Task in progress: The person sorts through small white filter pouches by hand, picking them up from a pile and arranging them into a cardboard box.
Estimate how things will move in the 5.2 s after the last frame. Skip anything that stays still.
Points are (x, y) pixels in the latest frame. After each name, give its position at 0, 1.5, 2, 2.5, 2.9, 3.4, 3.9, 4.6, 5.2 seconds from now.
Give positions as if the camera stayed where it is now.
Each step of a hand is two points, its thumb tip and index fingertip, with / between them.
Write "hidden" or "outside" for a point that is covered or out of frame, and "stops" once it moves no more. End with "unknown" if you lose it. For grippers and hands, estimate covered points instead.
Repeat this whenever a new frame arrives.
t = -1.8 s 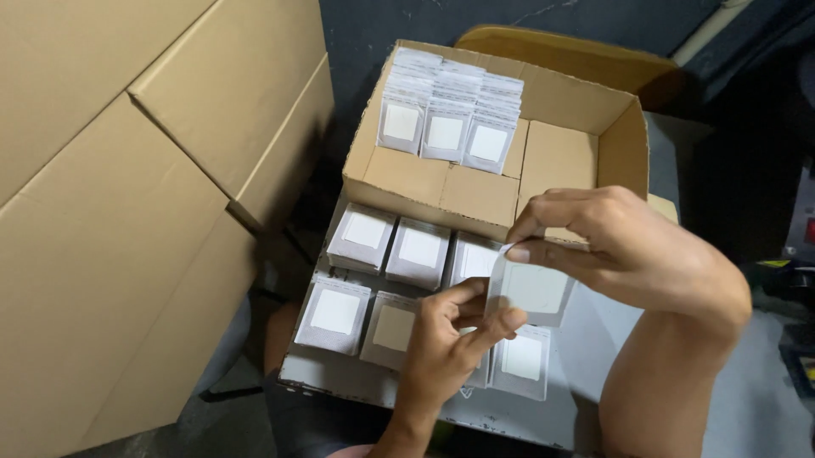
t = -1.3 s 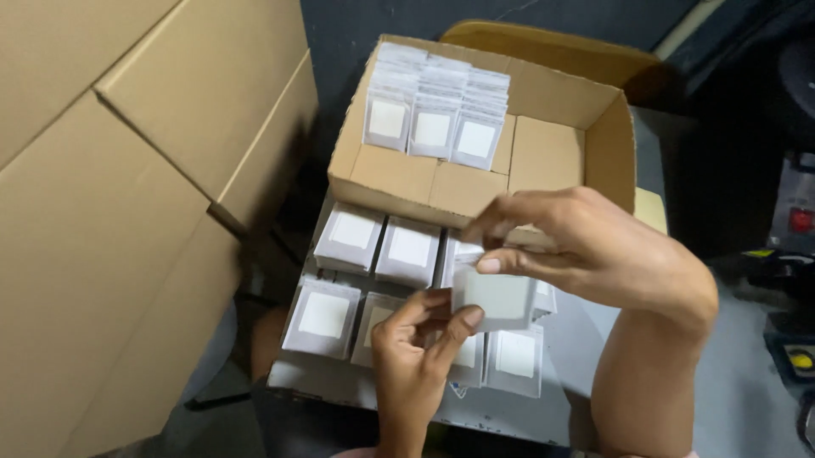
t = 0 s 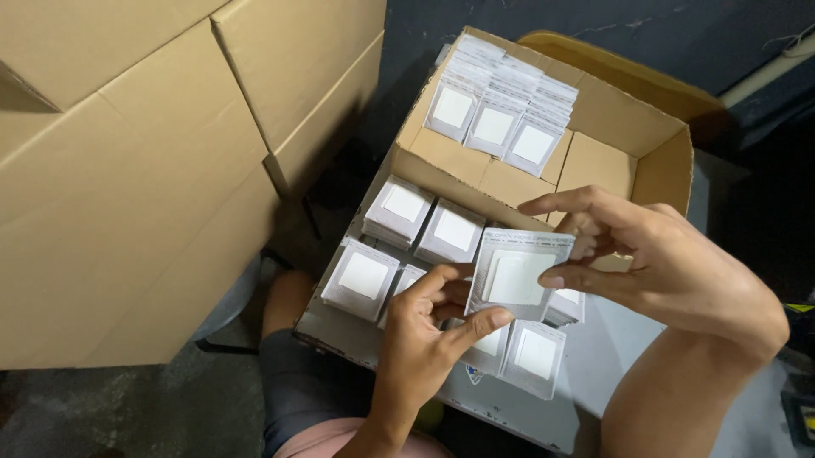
white filter pouch: (517, 275) (531, 279) (516, 282) (520, 289) (502, 310) (526, 304) (505, 277) (493, 277) (500, 293)
left hand: (510, 314)/(488, 294) (498, 310)/(487, 263) (503, 310)/(490, 279) (504, 308)/(497, 301) (487, 293)/(490, 293) (501, 316)/(494, 291) (496, 298)/(479, 260) (495, 296)/(483, 268) (502, 305)/(492, 284)
right hand: (552, 287)/(526, 214) (575, 251)/(549, 282) (529, 279)/(511, 211) (536, 286)/(514, 228) (538, 303)/(493, 242) (549, 267)/(507, 225) (525, 262)/(533, 250) (523, 265)/(496, 214) (528, 270)/(503, 226)

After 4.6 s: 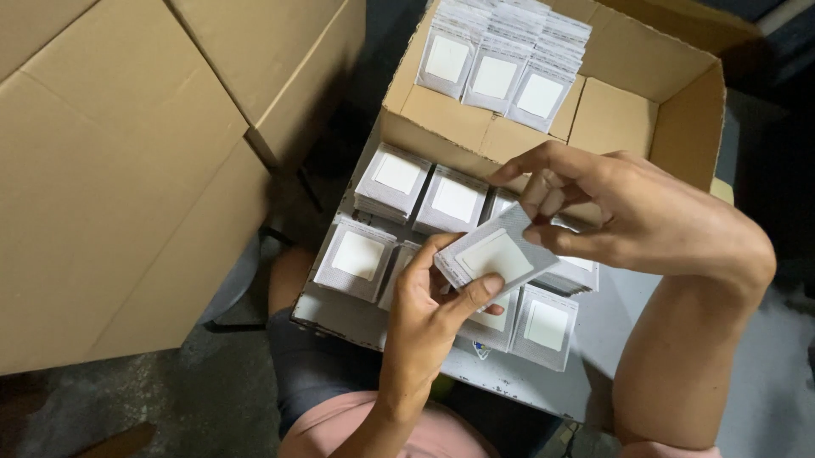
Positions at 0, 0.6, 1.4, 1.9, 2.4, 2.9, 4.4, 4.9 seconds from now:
white filter pouch: (495, 257) (503, 276) (499, 260) (498, 254) (494, 251) (502, 295) (540, 343) (546, 330)
left hand: (497, 280)/(483, 247) (505, 290)/(495, 264) (515, 291)/(509, 283) (518, 298)/(511, 308) (478, 277)/(486, 292) (483, 298)/(485, 287) (526, 368)/(516, 324) (534, 358)/(527, 305)
right hand: (529, 243)/(497, 184) (535, 249)/(505, 199) (528, 249)/(502, 190) (528, 248)/(491, 182) (535, 260)/(508, 122) (545, 288)/(553, 182) (554, 366)/(583, 311) (564, 348)/(582, 301)

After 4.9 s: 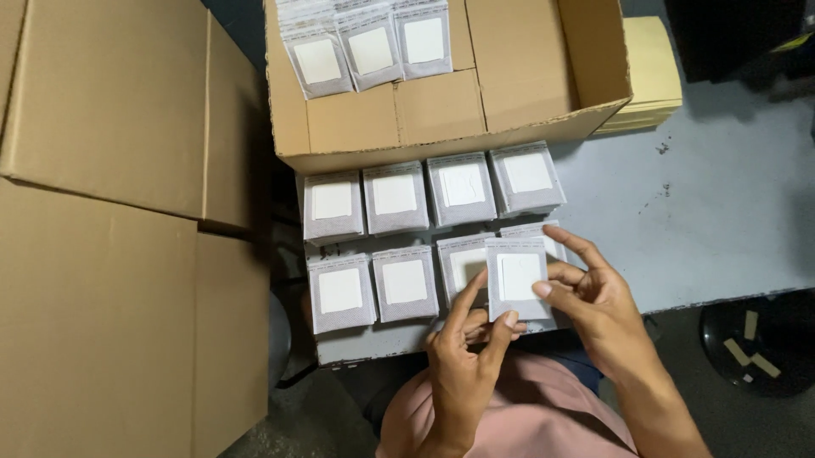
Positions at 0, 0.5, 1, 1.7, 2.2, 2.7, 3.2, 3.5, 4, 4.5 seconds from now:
white filter pouch: (517, 279) (560, 243) (536, 253) stops
left hand: (511, 314)/(485, 270) (487, 302)/(472, 275) (495, 299)/(482, 272) (495, 307)/(485, 278) (501, 316)/(503, 287) (506, 318)/(501, 287) (502, 317)/(496, 285) (500, 318)/(495, 285) (502, 315)/(498, 284) (492, 307)/(495, 285)
right hand: (540, 286)/(544, 228) (583, 253)/(604, 229) (556, 267)/(572, 240) (551, 275)/(570, 240) (536, 306)/(532, 254) (525, 308)/(530, 249) (520, 300)/(520, 254) (513, 303)/(516, 255) (508, 301)/(514, 260) (515, 299)/(512, 264)

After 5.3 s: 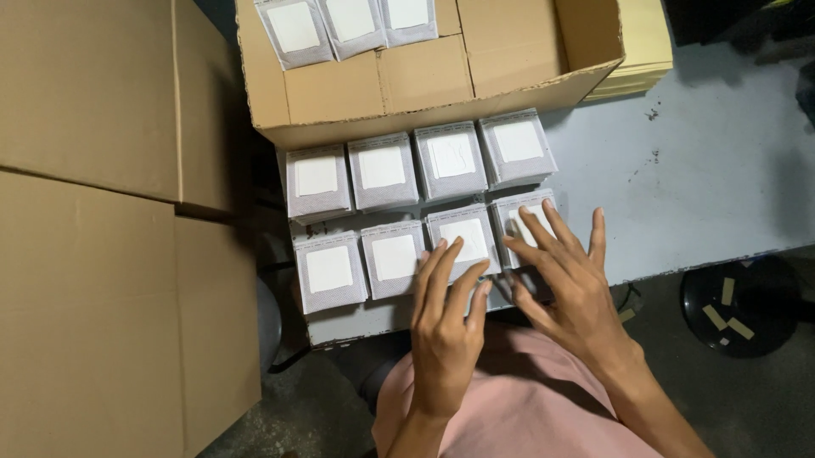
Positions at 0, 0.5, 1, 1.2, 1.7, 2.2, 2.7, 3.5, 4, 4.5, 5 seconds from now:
white filter pouch: (407, 13) (407, 13) (407, 13) (407, 13) (407, 13) (407, 13) (407, 13) outside (407, 67) (459, 186) (526, 148)
left hand: (484, 280)/(486, 263) (410, 279)/(411, 254) (419, 282)/(418, 255) (410, 283)/(399, 260) (427, 310)/(399, 275) (406, 141)/(404, 95) (366, 75)/(347, 44) (360, 51)/(362, 32) (395, 58)/(382, 76) (420, 148)/(432, 158) (497, 215)/(483, 191)
right hand: (511, 280)/(506, 239) (461, 283)/(452, 260) (458, 284)/(449, 269) (460, 283)/(451, 270) (479, 282)/(479, 264) (465, 31)/(462, 30) (401, 21)/(433, 1) outside (415, 10)/outside (478, 122)/(475, 123) (545, 134)/(551, 131)

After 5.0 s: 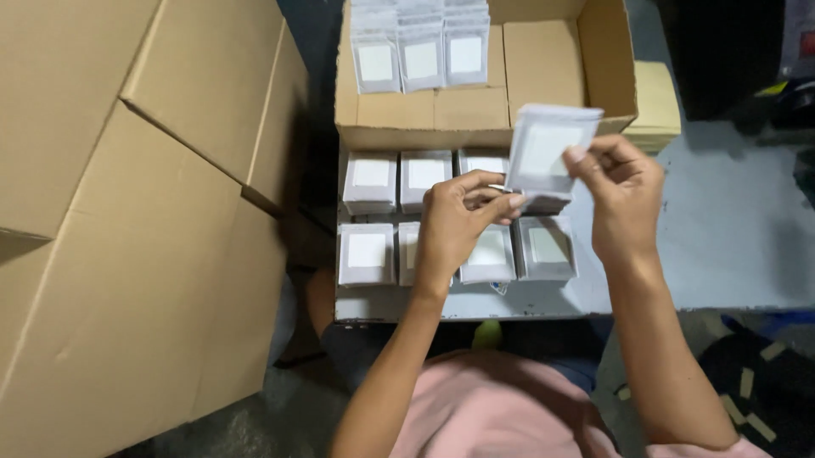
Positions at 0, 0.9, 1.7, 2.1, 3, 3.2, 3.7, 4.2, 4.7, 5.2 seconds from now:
white filter pouch: (551, 151) (530, 247) (514, 281) (514, 275) (523, 235) (529, 228) (523, 252) (520, 231) (525, 223) (525, 236)
left hand: (523, 200)/(514, 185) (501, 266)/(493, 237) (490, 291)/(483, 281) (487, 290)/(480, 278) (525, 263)/(507, 242) (520, 236)/(512, 244) (517, 239)/(528, 256) (507, 235)/(500, 238) (503, 231)/(489, 216) (506, 218)/(496, 213)
right hand: (567, 148)/(572, 147) (528, 285)/(538, 262) (510, 314)/(518, 274) (525, 304)/(530, 271) (542, 253)/(546, 231) (554, 236)/(550, 231) (540, 230)/(534, 185) (517, 240)/(521, 199) (523, 237)/(528, 212) (525, 221)/(543, 235)

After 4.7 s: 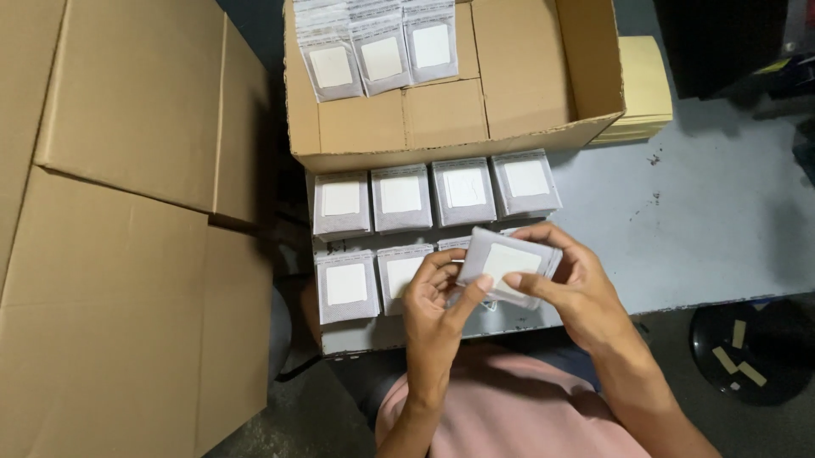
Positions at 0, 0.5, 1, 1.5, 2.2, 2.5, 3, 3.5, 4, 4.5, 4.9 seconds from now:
white filter pouch: (509, 268) (509, 283) (499, 278) (495, 260) (516, 272) (594, 225) (538, 255) stops
left hand: (486, 279)/(470, 256) (488, 265)/(478, 250) (494, 269)/(488, 273) (494, 275)/(459, 234) (503, 272)/(490, 255) (487, 269)/(480, 248) (506, 286)/(500, 252) (485, 274)/(486, 248) (468, 279)/(468, 252) (429, 281)/(430, 263) (426, 282)/(426, 262)
right hand: (509, 278)/(513, 243) (510, 256)/(530, 270) (514, 245)/(511, 257) (506, 274)/(519, 263) (525, 268)/(528, 265) (609, 226)/(611, 212) (550, 251)/(558, 234) (546, 250)/(560, 227) (560, 249)/(570, 226) (549, 256)/(567, 245) (549, 257)/(564, 243)

